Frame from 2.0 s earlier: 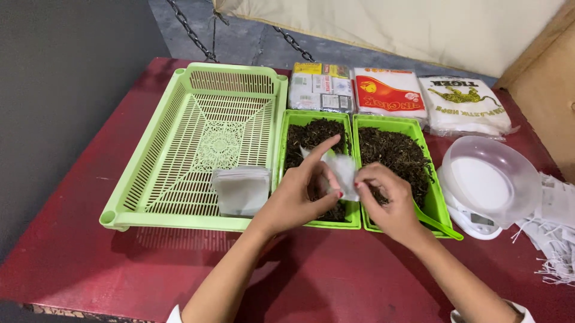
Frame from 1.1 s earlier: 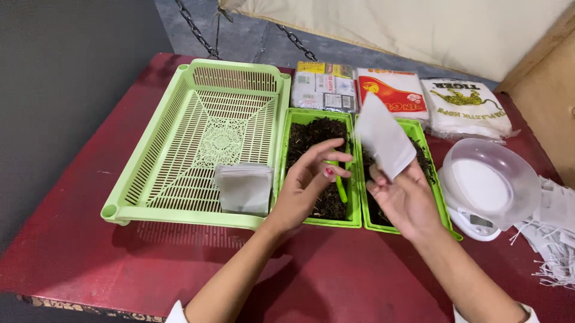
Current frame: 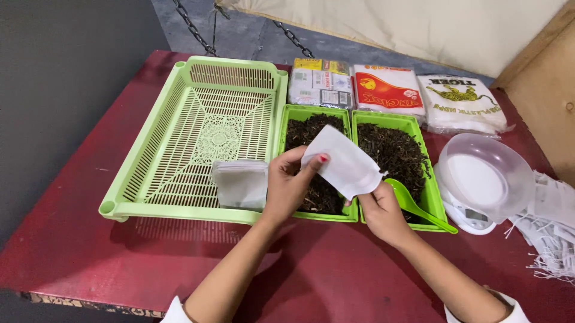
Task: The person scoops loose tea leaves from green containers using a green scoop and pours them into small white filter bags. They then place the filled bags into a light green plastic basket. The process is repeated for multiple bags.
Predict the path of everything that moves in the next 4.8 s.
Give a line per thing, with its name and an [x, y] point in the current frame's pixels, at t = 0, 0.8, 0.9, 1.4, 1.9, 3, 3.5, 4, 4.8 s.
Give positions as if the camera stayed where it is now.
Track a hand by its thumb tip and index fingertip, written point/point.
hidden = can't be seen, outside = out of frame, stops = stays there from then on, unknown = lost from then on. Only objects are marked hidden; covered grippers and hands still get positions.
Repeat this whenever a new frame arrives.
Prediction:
small white filter bag: [341, 162] [338, 184] [345, 196] [348, 202] [348, 202] [336, 187] stops
green plastic scoop: [416, 208] [416, 208] [416, 208] [416, 208] [416, 208] [427, 177] [412, 178] [421, 157] [408, 181]
left hand: [324, 157]/[323, 154] [350, 209]/[344, 142] [352, 228]/[364, 159] [354, 221]/[365, 179] [359, 216]/[360, 188] [345, 202]/[344, 162] [349, 205]/[348, 165] [348, 205]/[350, 166] [348, 204]/[353, 167]
right hand: [355, 183]/[343, 195] [361, 190]/[354, 197] [355, 200]/[352, 210] [348, 205]/[357, 207] [360, 210]/[363, 218] [411, 189]/[404, 180] [404, 187]/[400, 184] [417, 172]/[410, 165] [397, 192]/[403, 197]

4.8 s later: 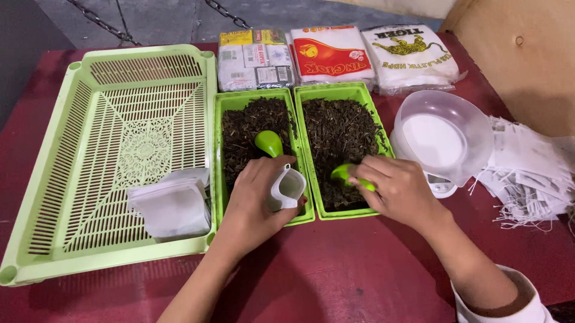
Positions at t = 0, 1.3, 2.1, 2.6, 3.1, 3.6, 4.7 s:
green plastic scoop: [351, 177] [381, 140] [377, 124] [368, 115] [381, 144] [377, 138] [361, 112]
right hand: [352, 176]/[359, 179] [393, 133]/[390, 137] [380, 132]/[375, 126] [375, 130]/[369, 119] [386, 143]/[371, 147] [392, 138]/[378, 133] [365, 121]/[364, 111]

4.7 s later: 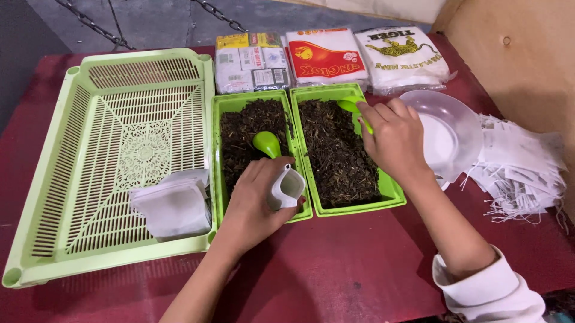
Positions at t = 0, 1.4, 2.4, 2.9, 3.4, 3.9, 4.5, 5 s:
small white filter bag: [287, 188] [286, 188] [288, 188] [288, 189] [291, 183] [305, 185] [298, 186] [298, 185]
green plastic scoop: [357, 110] [375, 132] [376, 128] [369, 133] [367, 161] [347, 183] [340, 186] [338, 178]
left hand: [296, 201]/[296, 161] [295, 203]/[295, 162] [293, 205]/[295, 162] [293, 204]/[294, 162] [295, 201]/[296, 157] [315, 201]/[307, 149] stops
right hand: [361, 119]/[360, 110] [387, 135]/[378, 131] [389, 131]/[381, 127] [382, 133]/[376, 133] [383, 159]/[379, 164] [360, 199]/[359, 193] [352, 203]/[352, 194] [350, 204]/[347, 196]

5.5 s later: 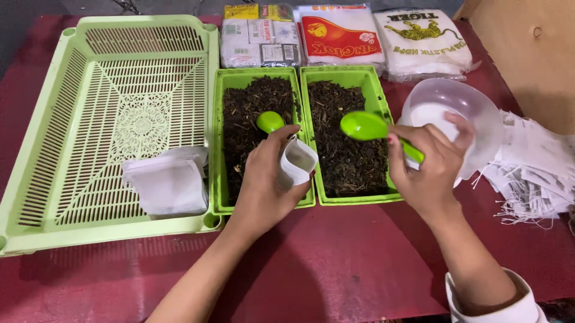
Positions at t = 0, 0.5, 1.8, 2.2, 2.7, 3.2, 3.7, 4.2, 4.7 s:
green plastic scoop: [379, 131] [369, 121] [392, 139] [348, 172] [389, 118] [369, 118] [385, 120] [367, 121] [378, 113]
left hand: [308, 178]/[299, 129] [309, 178]/[300, 128] [314, 185]/[309, 137] stops
right hand: [389, 133]/[386, 135] [375, 128]/[372, 128] [416, 129]/[413, 131] [359, 188]/[358, 182] [406, 120]/[402, 118] [374, 123]/[374, 117] [404, 110]/[398, 113] [376, 120]/[376, 115] [387, 109]/[386, 110]

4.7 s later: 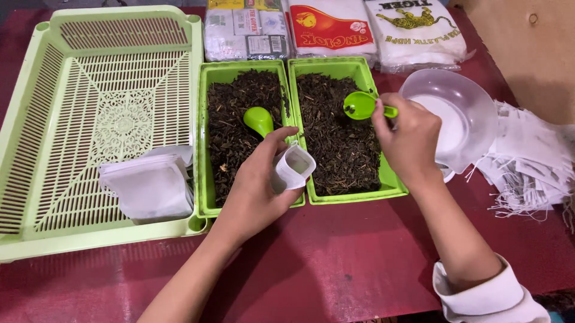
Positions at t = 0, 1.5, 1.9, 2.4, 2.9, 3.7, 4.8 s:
green plastic scoop: [369, 107] [355, 160] [339, 166] [382, 102] [357, 104] [386, 105] [352, 171]
left hand: [301, 185]/[299, 134] [305, 183]/[297, 129] [305, 183]/[296, 130] [304, 182]/[295, 130] [307, 183]/[299, 131] [307, 184]/[297, 132] [312, 190]/[304, 134]
right hand: [379, 103]/[378, 104] [373, 158]/[371, 152] [351, 191]/[353, 183] [396, 109]/[390, 97] [359, 113]/[359, 109] [406, 97]/[398, 101] [372, 173]/[366, 167]

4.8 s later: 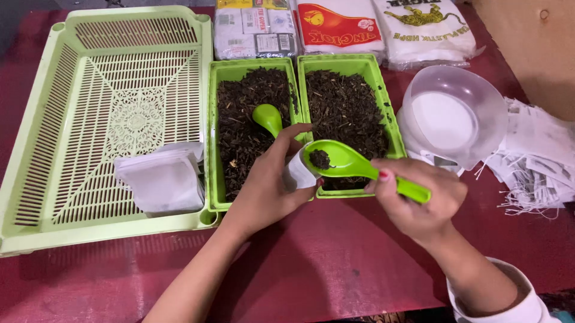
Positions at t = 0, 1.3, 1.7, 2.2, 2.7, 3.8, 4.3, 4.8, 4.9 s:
green plastic scoop: [360, 167] [376, 103] [374, 101] [386, 103] [374, 99] [375, 107] [389, 107] [387, 111] [388, 112]
left hand: [320, 186]/[312, 130] [311, 175]/[303, 127] [310, 178]/[303, 128] [311, 179]/[304, 129] [311, 179]/[304, 128] [305, 186]/[303, 131] stops
right hand: [381, 169]/[375, 163] [386, 116]/[383, 102] [383, 112]/[378, 101] [405, 100]/[396, 99] [390, 116]/[379, 102] [394, 100]/[382, 100] [414, 94]/[398, 100] [416, 98]/[401, 104] [413, 102]/[400, 107]

